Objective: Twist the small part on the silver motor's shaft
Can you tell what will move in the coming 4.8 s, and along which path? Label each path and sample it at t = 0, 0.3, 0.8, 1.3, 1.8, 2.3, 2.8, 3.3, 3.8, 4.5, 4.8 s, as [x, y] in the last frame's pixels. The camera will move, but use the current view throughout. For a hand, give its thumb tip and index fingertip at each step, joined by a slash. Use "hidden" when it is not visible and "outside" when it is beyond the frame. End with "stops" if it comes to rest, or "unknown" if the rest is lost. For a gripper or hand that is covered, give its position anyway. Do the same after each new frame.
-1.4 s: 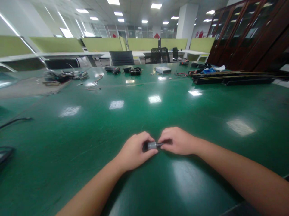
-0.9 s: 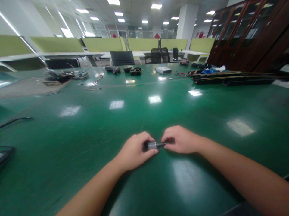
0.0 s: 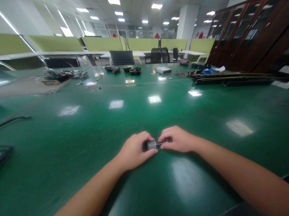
small dark shaft part: [161, 143] [160, 143] [161, 144] [160, 143] [161, 142] [162, 143] [166, 142] [171, 141] [167, 141] [160, 143] [160, 142]
right hand: [162, 148]/[160, 145] [161, 147]/[158, 145] [162, 149]/[158, 146] [162, 148]/[158, 145] [162, 146]/[158, 144] [164, 146]/[159, 144] [168, 145]/[165, 144] [173, 143]/[170, 143] [167, 144]/[164, 143] [160, 146]/[158, 144] [161, 146]/[158, 144]

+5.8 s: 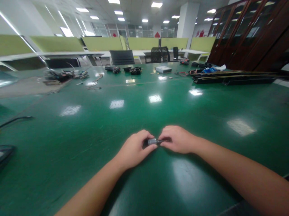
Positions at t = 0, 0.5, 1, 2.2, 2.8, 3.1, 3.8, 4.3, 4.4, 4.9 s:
small dark shaft part: [161, 141] [163, 141] [171, 138] [161, 141] [160, 141] [160, 141] [162, 141] [165, 140] [168, 140] [171, 137]
right hand: [161, 145]/[159, 144] [164, 144]/[161, 142] [171, 142]/[170, 140] [163, 144]/[159, 142] [162, 144]/[159, 142] [162, 144]/[159, 142] [163, 144]/[161, 142] [167, 143]/[165, 142] [168, 143]/[166, 141] [173, 140]/[171, 139]

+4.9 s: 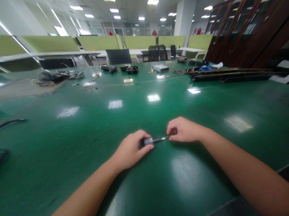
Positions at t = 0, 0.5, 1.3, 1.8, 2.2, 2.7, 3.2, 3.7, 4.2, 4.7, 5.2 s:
small dark shaft part: [168, 136] [156, 140] [157, 141] [158, 141] [160, 141] [162, 141] [167, 140] [170, 138] [157, 141] stops
right hand: [171, 139]/[169, 137] [157, 143]/[156, 142] [158, 145]/[156, 143] [159, 145]/[157, 143] [160, 145]/[158, 143] [162, 144]/[161, 143] [168, 143]/[166, 141] [171, 142]/[169, 140] [159, 144]/[157, 143] stops

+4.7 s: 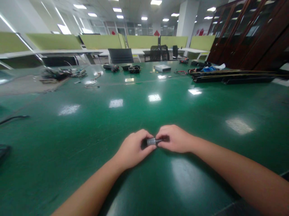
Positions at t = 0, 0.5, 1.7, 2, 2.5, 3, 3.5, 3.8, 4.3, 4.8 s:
small dark shaft part: [158, 141] [158, 141] [169, 139] [171, 138] [158, 139] [158, 140] [160, 140] [160, 140] [163, 140] [166, 139]
right hand: [160, 144]/[157, 142] [159, 144]/[156, 143] [170, 142]/[167, 141] [172, 141]/[170, 140] [157, 143]/[155, 141] [158, 143]/[156, 141] [160, 144]/[158, 142] [161, 144]/[159, 142] [164, 143]/[162, 142] [167, 142]/[165, 141]

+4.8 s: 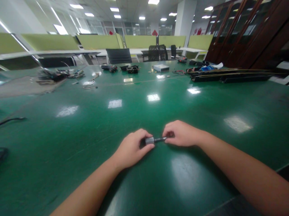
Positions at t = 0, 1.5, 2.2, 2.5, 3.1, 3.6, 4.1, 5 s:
small dark shaft part: [166, 138] [157, 138] [157, 138] [158, 139] [160, 139] [164, 139] [168, 137] [157, 139]
right hand: [166, 141]/[165, 140] [157, 142]/[155, 140] [156, 142]/[154, 141] [158, 142]/[155, 141] [160, 142]/[159, 141] [164, 142]/[162, 141] [170, 139]/[167, 138] [158, 143]/[155, 141]

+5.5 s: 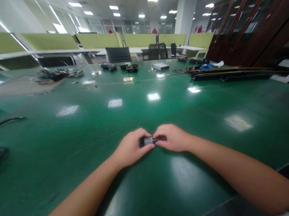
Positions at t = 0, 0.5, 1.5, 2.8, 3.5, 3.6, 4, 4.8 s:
small dark shaft part: [156, 140] [158, 140] [164, 139] [157, 140] [156, 140] [156, 140] [156, 140] [161, 139]
right hand: [157, 143]/[154, 141] [158, 144]/[155, 142] [166, 142]/[164, 140] [158, 143]/[155, 142] [157, 143]/[153, 142] [157, 143]/[154, 141] [157, 143]/[155, 141] [161, 142]/[159, 141]

